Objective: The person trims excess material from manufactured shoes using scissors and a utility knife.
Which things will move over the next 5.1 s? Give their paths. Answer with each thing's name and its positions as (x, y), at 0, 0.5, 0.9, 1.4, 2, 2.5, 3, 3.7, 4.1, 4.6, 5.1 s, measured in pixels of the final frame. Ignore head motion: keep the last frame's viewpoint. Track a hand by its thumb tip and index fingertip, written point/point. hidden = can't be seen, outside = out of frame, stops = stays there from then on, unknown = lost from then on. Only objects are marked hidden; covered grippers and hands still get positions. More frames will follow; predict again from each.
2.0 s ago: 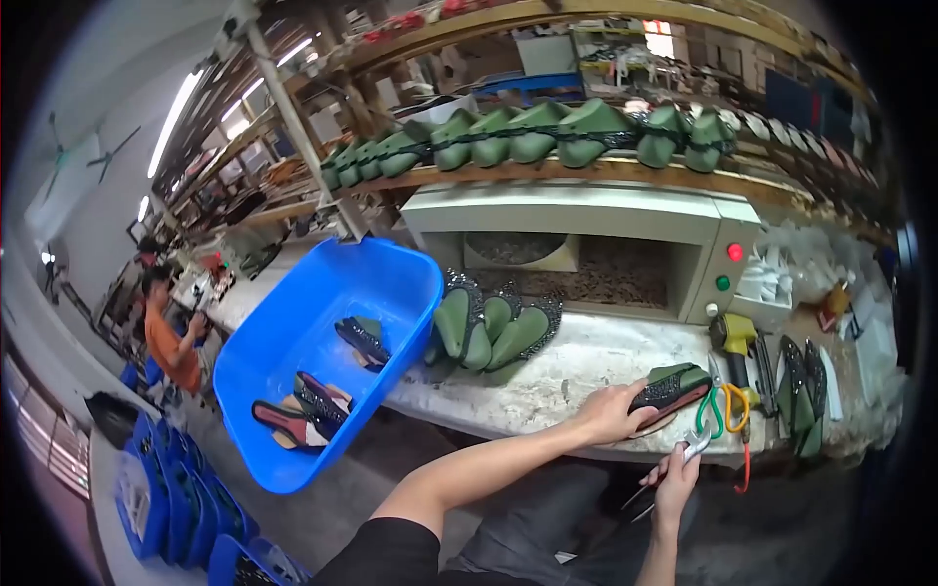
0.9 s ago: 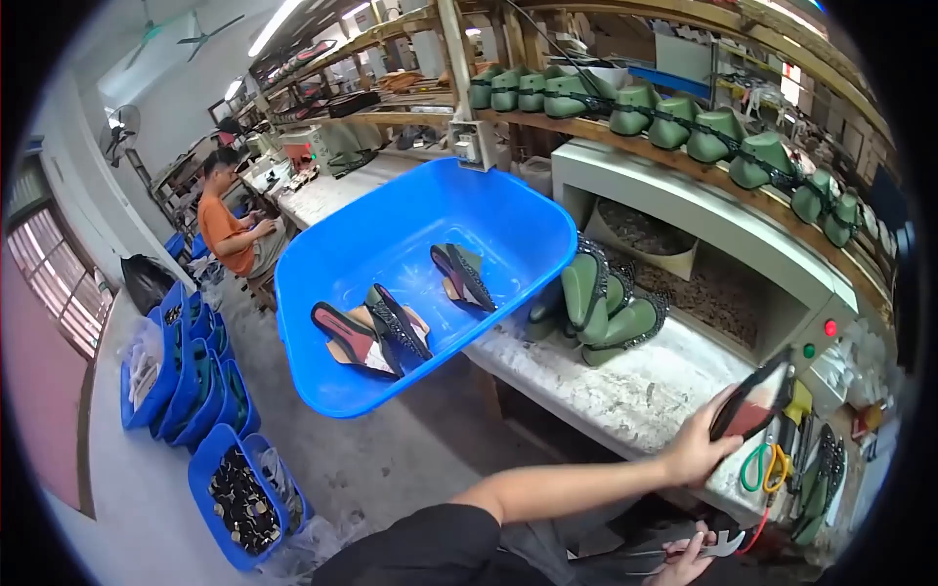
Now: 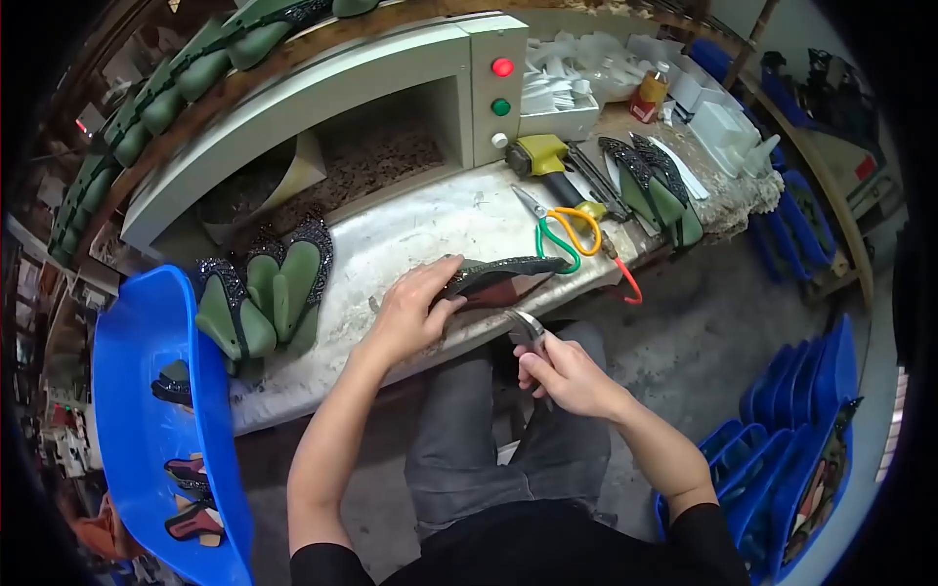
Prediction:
black glitter shoe on green last: (484, 284) (456, 268) (448, 271) (456, 271) (455, 267) (458, 267) (465, 269) (478, 271) (478, 272) (478, 273) (469, 277)
metal lasting pliers: (533, 337) (468, 296) (471, 300) (499, 285) (522, 286) (483, 284) (518, 294) (508, 302) (511, 303) (516, 301) (522, 290)
left hand: (452, 301)/(460, 264) (427, 296)/(436, 255) (426, 289)/(438, 250) (443, 287)/(445, 254) (452, 282)/(456, 248) (443, 288)/(460, 248) (479, 280)/(486, 244) (482, 287)/(490, 257) (486, 283)/(488, 265) (492, 278)/(487, 263) (498, 271)/(491, 261)
right hand: (528, 349)/(525, 358) (473, 316)/(481, 306) (477, 317)/(483, 302) (506, 305)/(511, 290) (508, 322)/(510, 308) (473, 294)/(474, 284) (515, 312)/(514, 318) (514, 316)/(526, 311) (517, 320)/(529, 314) (519, 315)/(531, 313) (517, 310)/(524, 306)

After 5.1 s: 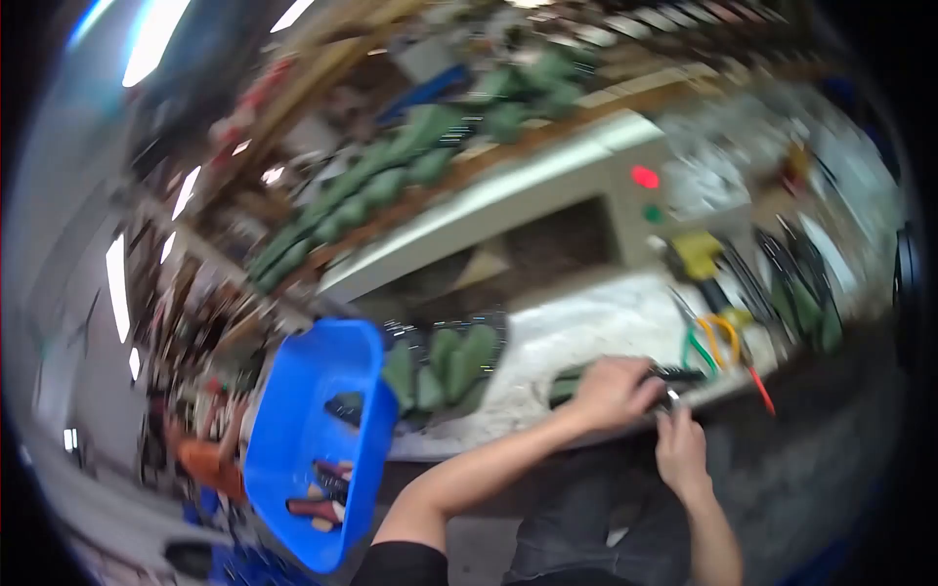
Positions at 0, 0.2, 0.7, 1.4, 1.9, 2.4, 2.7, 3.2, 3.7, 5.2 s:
black glitter shoe on green last: (623, 387) (613, 366) (627, 390) (634, 392) (634, 392) (632, 390) (632, 389) (632, 392) (627, 393) (639, 388)
metal lasting pliers: (671, 401) (668, 388) (672, 429) (649, 425) (623, 423) (621, 419) (625, 425) (644, 404) (655, 396) (661, 392)
left hand: (649, 385)/(646, 372) (647, 368)/(637, 361) (634, 407)/(643, 375) (635, 385)/(645, 369) (633, 388)/(643, 375) (630, 387)/(638, 373) (625, 391)/(632, 378) (621, 412)/(647, 374) (619, 413)/(647, 369) (643, 390)/(643, 371)
right hand: (661, 422)/(669, 417) (656, 408)/(658, 406) (659, 428)/(663, 420) (653, 423)/(640, 429) (626, 430)/(622, 428) (620, 430)/(619, 430) (625, 433)/(616, 435) (635, 427)/(645, 411) (636, 419)/(641, 410) (645, 406)/(646, 403)

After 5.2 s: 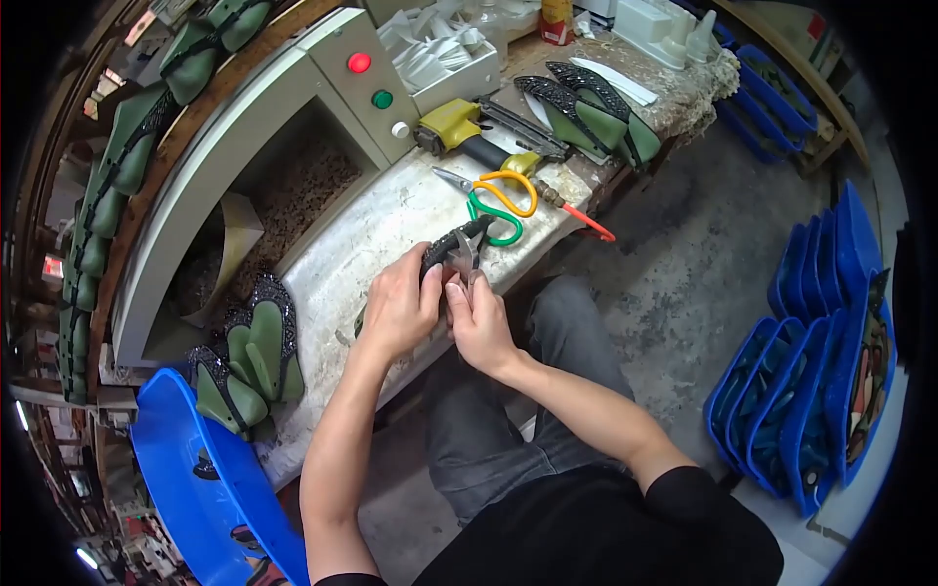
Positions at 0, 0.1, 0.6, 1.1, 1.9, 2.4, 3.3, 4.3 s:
black glitter shoe on green last: (432, 272) (431, 274) (436, 270) (423, 305) (410, 454) (400, 464) (405, 525) (440, 548)
metal lasting pliers: (467, 268) (500, 268) (502, 260) (510, 252) (394, 255) stops
scissors with green and orange handles: (490, 196) (490, 196) (490, 196) (490, 196) (490, 196) (469, 192) (516, 434) (562, 462)
left hand: (437, 272)/(430, 253) (440, 273)/(432, 254) (442, 269)/(431, 258) (434, 326)/(414, 275) (446, 484)/(431, 420) (403, 468)/(417, 412) (371, 544)/(417, 509) (406, 543)/(473, 519)
right hand: (451, 289)/(453, 285) (480, 274)/(477, 276) (490, 264)/(485, 271) (492, 256)/(490, 238) (413, 403)/(393, 378) (477, 203)/(475, 182) (520, 464)/(450, 433) (566, 458)/(523, 462)

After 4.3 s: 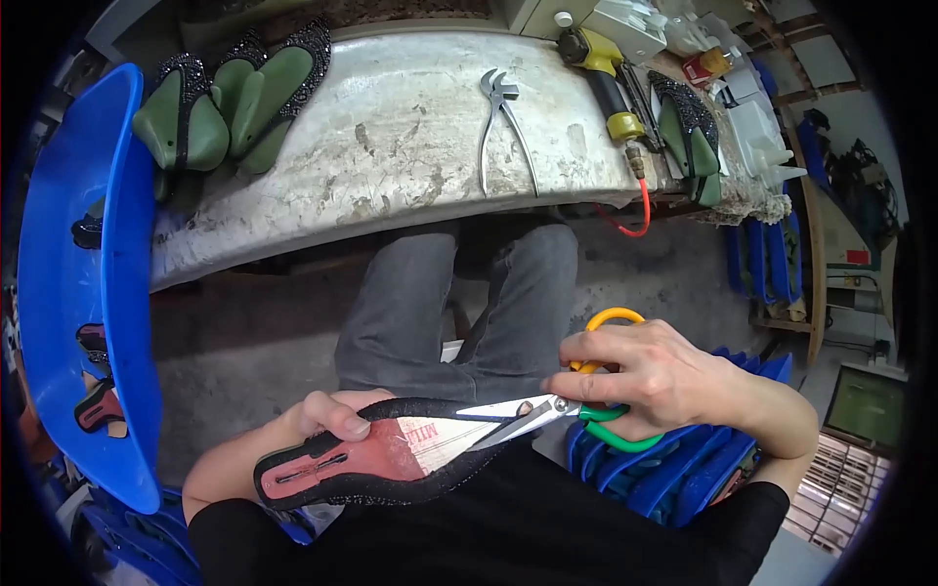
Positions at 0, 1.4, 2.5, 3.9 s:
black glitter shoe on green last: (384, 453) (436, 307) hidden (233, 82)
scissors with green and orange handles: (569, 403) (535, 338) hidden (588, 145)
left hand: (338, 431)/(425, 430) (464, 370)/(442, 232) unknown
right hand: (592, 399)/(563, 382) (546, 362)/(540, 325) unknown

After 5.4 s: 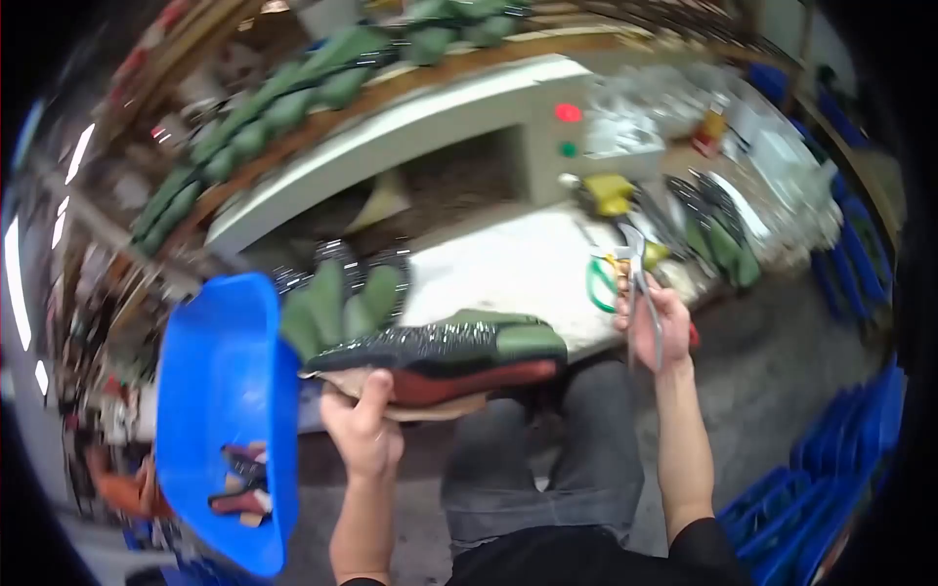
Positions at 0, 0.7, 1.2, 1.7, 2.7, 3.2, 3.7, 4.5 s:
black glitter shoe on green last: (437, 360) (551, 336) (561, 331) (554, 328) (544, 333) (548, 338) (556, 341) (556, 335)
metal lasting pliers: (638, 278) (618, 344) (573, 362) (563, 362) (600, 373) (581, 380) (555, 379) (550, 371)
left hand: (385, 377)/(368, 360) (527, 361)/(538, 316) (526, 358)/(549, 327) (515, 362)/(543, 321) (525, 355)/(536, 310) (514, 356)/(536, 317) (513, 361)/(525, 329) (509, 367)/(520, 322)
right hand: (645, 282)/(625, 264) (589, 371)/(586, 357) (562, 386)/(568, 378) (552, 385)/(559, 377) (568, 384)/(574, 369) (556, 394)/(557, 387) (535, 395)/(526, 396) (533, 391)/(536, 390)

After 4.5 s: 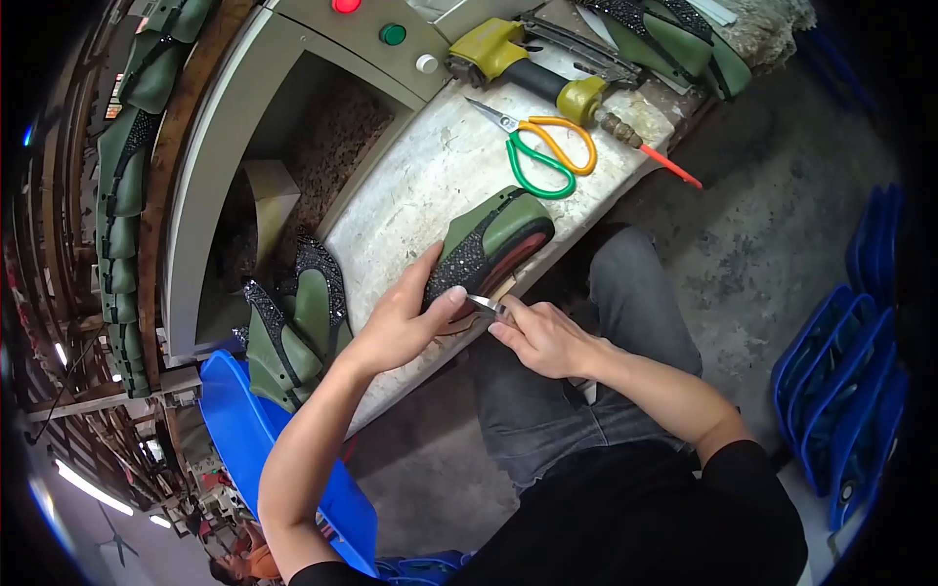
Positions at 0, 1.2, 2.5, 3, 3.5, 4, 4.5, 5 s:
black glitter shoe on green last: (478, 261) (473, 256) (460, 236) (461, 238) (464, 234) (464, 236) (458, 230) (464, 219)
metal lasting pliers: (495, 308) (525, 302) (470, 296) (478, 293) (482, 289) (529, 314) (481, 269) (544, 255)
left hand: (452, 316)/(442, 252) (446, 307)/(431, 238) (430, 294)/(417, 258) (430, 292)/(425, 261) (436, 291)/(420, 260) (441, 293)/(420, 255) (441, 307)/(428, 256) (441, 275)/(420, 241)
right hand: (500, 327)/(506, 321) (482, 298)/(488, 280) (488, 322)/(501, 306) (497, 314)/(509, 298) (501, 314)/(515, 296) (497, 331)/(502, 303) (477, 298)/(481, 279) (523, 273)/(528, 266)

